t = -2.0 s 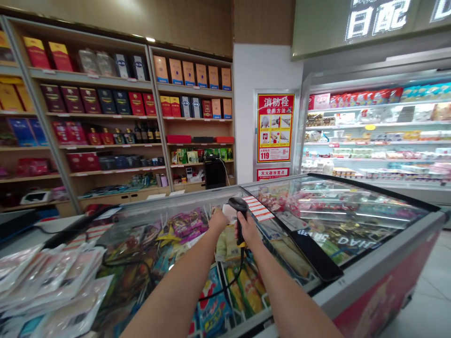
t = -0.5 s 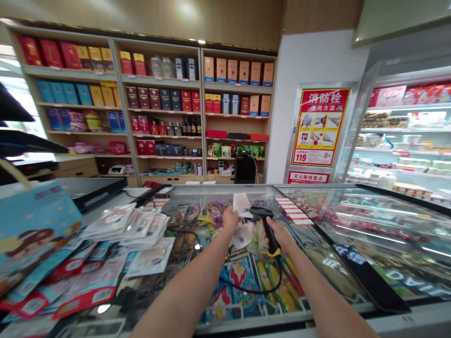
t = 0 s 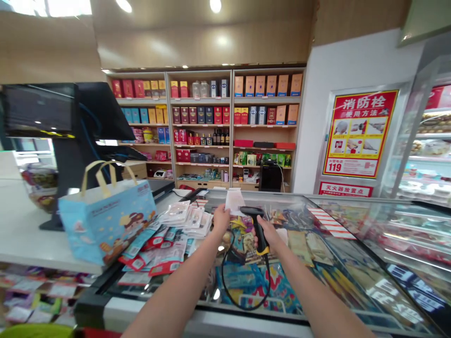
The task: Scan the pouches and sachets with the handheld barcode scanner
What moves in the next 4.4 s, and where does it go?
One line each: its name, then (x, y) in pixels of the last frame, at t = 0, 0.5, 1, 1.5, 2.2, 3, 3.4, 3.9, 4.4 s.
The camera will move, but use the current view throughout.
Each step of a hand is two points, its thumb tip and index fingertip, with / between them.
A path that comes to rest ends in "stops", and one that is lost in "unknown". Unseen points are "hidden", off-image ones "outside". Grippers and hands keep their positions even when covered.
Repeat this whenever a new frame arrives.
black and yellow barcode scanner: (256, 224) (201, 224) (210, 223) (269, 222) (285, 224) (281, 228) (277, 226) (217, 218) (204, 222)
white snack pouch: (235, 201) (179, 205) (181, 212) (177, 207) (177, 207) (177, 207) (177, 207) hidden hidden
white snack pouch: (280, 238) (280, 238) (280, 238) (269, 225) (256, 211) (255, 209) (252, 207) (191, 201) (175, 211)
left hand: (229, 210)/(231, 205) (174, 214)/(178, 208) (179, 208)/(175, 207) (258, 231)/(256, 227) (250, 213)/(249, 214) (249, 213)/(249, 213) (245, 209)/(245, 210) (188, 204)/(184, 202) (170, 212)/(169, 207)
right hand: (256, 215)/(253, 229) (199, 214)/(197, 223) (208, 213)/(205, 222) (268, 212)/(265, 225) (284, 216)/(280, 224) (278, 221)/(276, 227) (275, 218)/(273, 230) (214, 208)/(212, 218) (202, 211)/(202, 220)

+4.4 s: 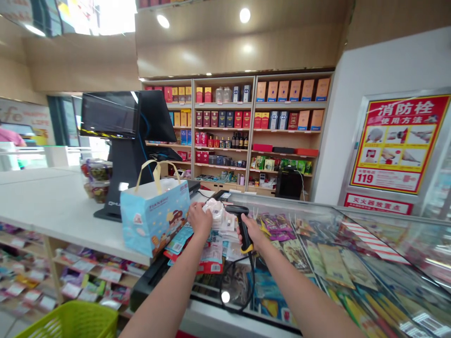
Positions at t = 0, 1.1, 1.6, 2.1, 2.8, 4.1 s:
black and yellow barcode scanner: (242, 223) (278, 249) (278, 248) (275, 237) (285, 242) (292, 238)
white snack pouch: (233, 251) (241, 248) (228, 258) (250, 204) (255, 211) (266, 217)
left hand: (206, 210)/(204, 205) (234, 252)/(229, 252) (220, 259)/(218, 258) (246, 210)/(244, 206) (249, 215)/(250, 213) (260, 219)/(261, 219)
right hand: (240, 212)/(238, 221) (278, 236)/(274, 253) (276, 234)/(273, 253) (274, 223)/(269, 233) (282, 232)/(281, 247) (290, 227)/(289, 242)

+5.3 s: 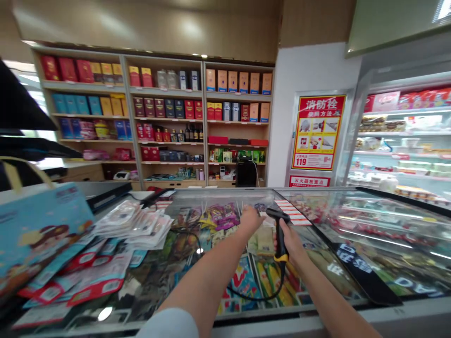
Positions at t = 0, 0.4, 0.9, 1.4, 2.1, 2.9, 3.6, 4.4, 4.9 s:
black and yellow barcode scanner: (279, 228) (224, 226) (177, 234) (201, 234) (200, 238) (220, 231) (288, 222) (227, 224) (186, 235)
white snack pouch: (120, 215) (120, 215) (120, 215) (177, 209) (176, 216) (197, 216) (270, 213) (271, 221) (271, 221)
left hand: (263, 218)/(254, 213) (186, 208)/(183, 203) (123, 226)/(107, 222) (170, 215)/(174, 213) (171, 222)/(175, 221) (196, 217)/(193, 218) (266, 213)/(264, 210) (179, 206)/(178, 202) (131, 228)/(118, 222)
right hand: (278, 218)/(276, 229) (225, 216)/(222, 231) (171, 225)/(175, 239) (199, 226)/(198, 241) (197, 230)/(198, 247) (216, 221)/(218, 231) (285, 213)/(283, 220) (225, 214)/(225, 228) (180, 227)/(184, 238)

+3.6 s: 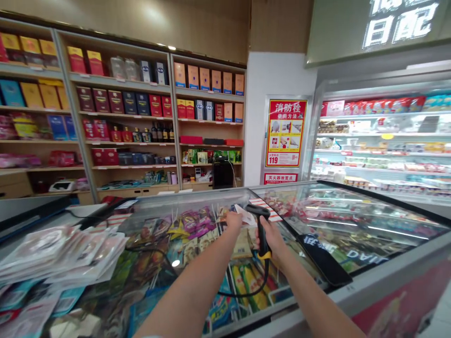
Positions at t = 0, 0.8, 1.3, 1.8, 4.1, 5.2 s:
black and yellow barcode scanner: (261, 224) (197, 236) (145, 257) (156, 249) (262, 226) (165, 248)
white snack pouch: (42, 243) (42, 243) (52, 245) (128, 225) (246, 214) (245, 221)
left hand: (242, 216)/(240, 213) (137, 222)/(136, 216) (63, 260)/(40, 256) (114, 231)/(117, 229) (240, 218)/(240, 215) (66, 255)/(36, 266)
right hand: (258, 216)/(257, 222) (195, 224)/(194, 241) (136, 248)/(142, 261) (151, 240)/(153, 256) (259, 216)/(256, 221) (160, 238)/(161, 253)

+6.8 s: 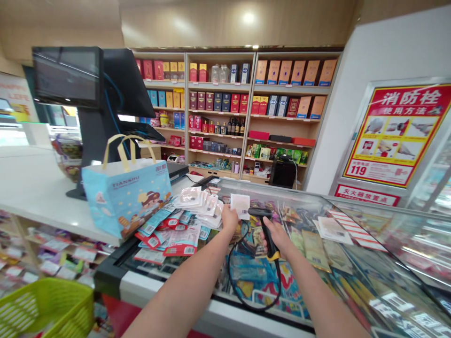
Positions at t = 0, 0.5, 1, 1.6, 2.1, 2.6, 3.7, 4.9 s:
black and yellow barcode scanner: (266, 227) (291, 224) (360, 237) (344, 236) (265, 217) (256, 225) (254, 224) (341, 232)
white snack pouch: (240, 207) (265, 202) (332, 217) (337, 223) (342, 229) stops
white snack pouch: (190, 196) (190, 196) (190, 196) (190, 196) (190, 196) (192, 193) (231, 200) (305, 215)
left hand: (233, 211)/(233, 207) (259, 204)/(259, 202) (323, 219)/(321, 217) (304, 215)/(305, 216) (220, 192)/(218, 190) (197, 199)/(186, 196) (223, 202)/(223, 199) (298, 219)/(295, 210)
right hand: (263, 216)/(263, 235) (288, 213)/(288, 227) (354, 225)/(352, 234) (339, 223)/(335, 232) (263, 207)/(262, 222) (251, 215)/(252, 226) (250, 215)/(249, 223) (336, 220)/(335, 230)

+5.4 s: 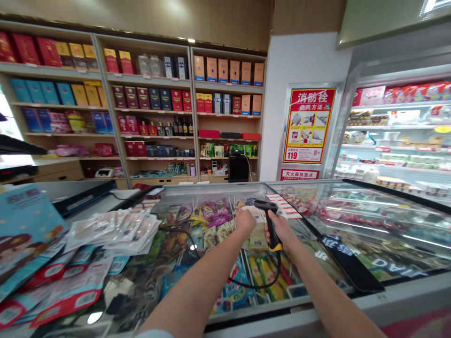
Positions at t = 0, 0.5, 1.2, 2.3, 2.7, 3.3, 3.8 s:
black and yellow barcode scanner: (271, 220) (227, 223) (186, 238) (185, 241) (187, 240) (234, 222) (274, 219)
white snack pouch: (92, 228) (92, 228) (95, 230) (160, 218) (161, 218) (218, 213) (255, 209)
left hand: (252, 220)/(248, 214) (195, 212)/(193, 205) (105, 234)/(87, 232) (158, 220)/(160, 218) (158, 220)/(160, 218) unknown
right hand: (266, 210)/(265, 221) (223, 214)/(224, 227) (180, 230)/(182, 242) (179, 231)/(181, 247) (179, 231)/(182, 241) (230, 213)/(229, 222) (270, 209)/(269, 218)

